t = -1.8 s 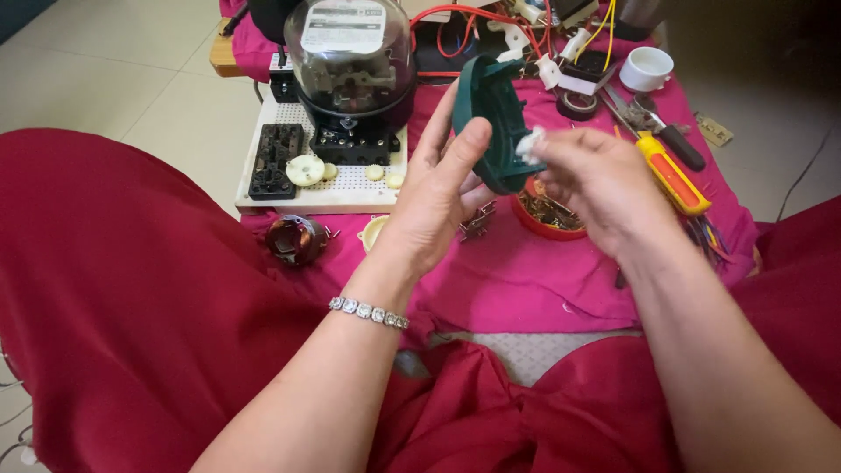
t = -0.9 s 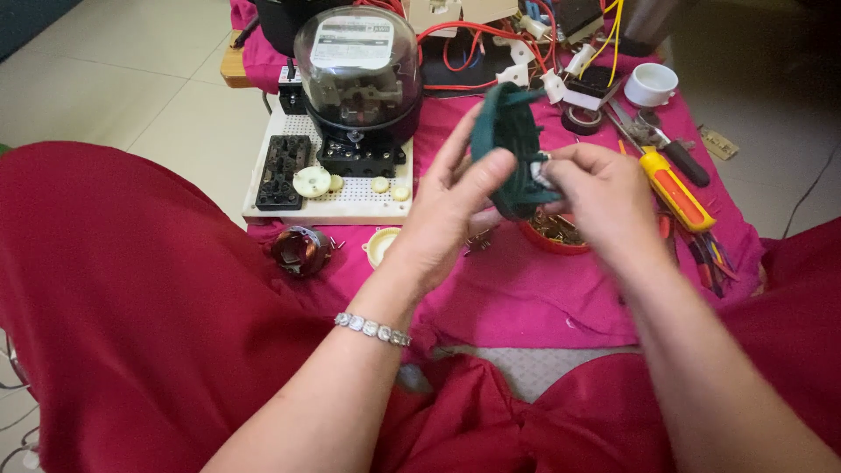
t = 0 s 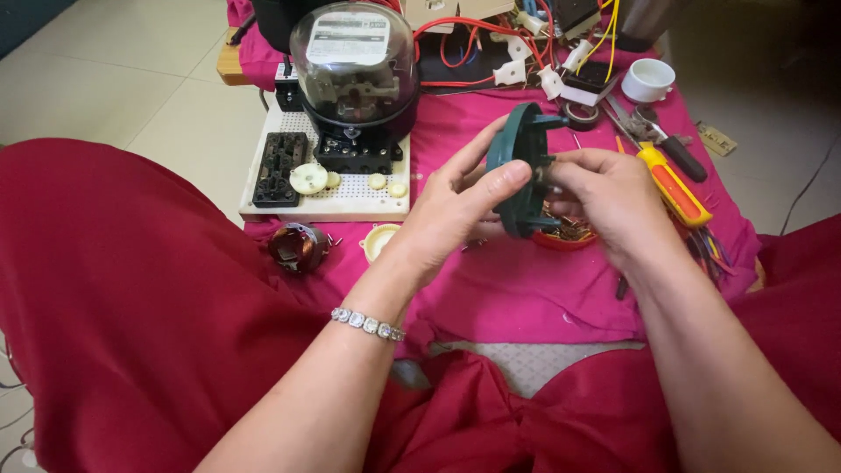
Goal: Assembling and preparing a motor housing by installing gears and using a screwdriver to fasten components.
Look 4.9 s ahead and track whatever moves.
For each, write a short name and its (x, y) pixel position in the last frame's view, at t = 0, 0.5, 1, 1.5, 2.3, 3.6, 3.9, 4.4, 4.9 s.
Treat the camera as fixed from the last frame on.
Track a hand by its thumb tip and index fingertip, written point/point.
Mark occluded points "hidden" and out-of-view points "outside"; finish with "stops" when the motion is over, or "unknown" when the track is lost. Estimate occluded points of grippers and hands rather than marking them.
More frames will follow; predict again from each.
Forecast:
dark green round plastic housing cover: (520, 168) (506, 144) (523, 154) (513, 168) (507, 147) (484, 126) (487, 133) (490, 142) (477, 126)
crumpled white tissue wad: (544, 173) (537, 173) (546, 171) (556, 170) (540, 152) (525, 169) (545, 156) (534, 149) (512, 163)
left hand: (518, 175)/(507, 122) (495, 151)/(480, 109) (532, 187)/(506, 108) (502, 149)/(494, 132) (492, 149)/(480, 107) (496, 163)/(457, 88) (475, 149)/(466, 99) (473, 156)/(472, 109) (471, 152)/(452, 92)
right hand: (555, 169)/(543, 166) (548, 165)/(542, 160) (555, 169)/(543, 170) (554, 158)/(551, 151) (548, 163)/(551, 144) (528, 177)/(520, 181) (543, 167)/(539, 159) (542, 170)/(538, 160) (519, 179)/(518, 169)

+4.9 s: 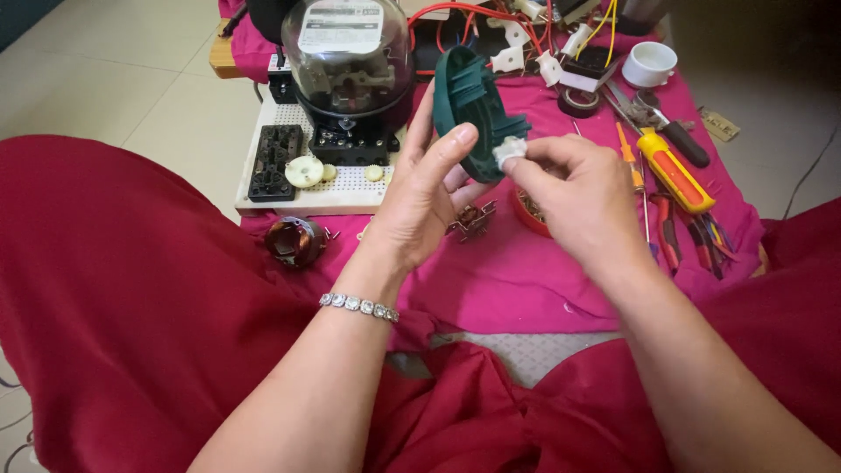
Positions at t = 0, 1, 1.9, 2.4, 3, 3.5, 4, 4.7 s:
dark green round plastic housing cover: (472, 113) (477, 114) (490, 121) (497, 130) (482, 127) (492, 129) (501, 139) (495, 137)
crumpled white tissue wad: (509, 151) (496, 156) (484, 150) (493, 160) (494, 181) (499, 170) (503, 150) (511, 148)
left hand: (466, 139)/(446, 78) (437, 122)/(479, 115) (467, 132)/(493, 117) (471, 138)/(486, 107) (458, 133)/(465, 100) (485, 154)/(461, 104) (501, 167)/(484, 111) (447, 124)/(494, 128)
right hand: (516, 167)/(514, 158) (521, 169)/(506, 161) (492, 168)/(484, 144) (511, 163)/(503, 160) (514, 188)/(501, 180) (517, 171)/(502, 158) (519, 155)/(509, 143) (523, 150)/(513, 137)

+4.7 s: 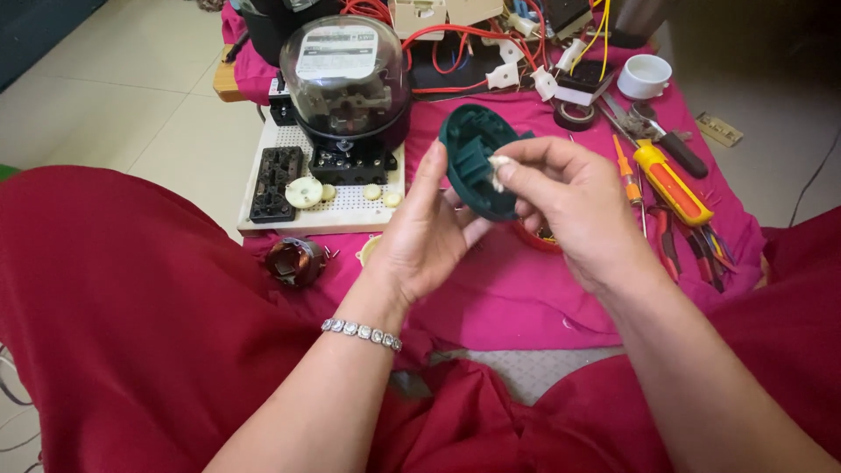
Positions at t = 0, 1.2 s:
crumpled white tissue wad: (499, 171) (483, 182)
left hand: (436, 150)/(483, 151) (411, 156)/(464, 158)
right hand: (511, 172)/(501, 160) (490, 182)/(488, 176)

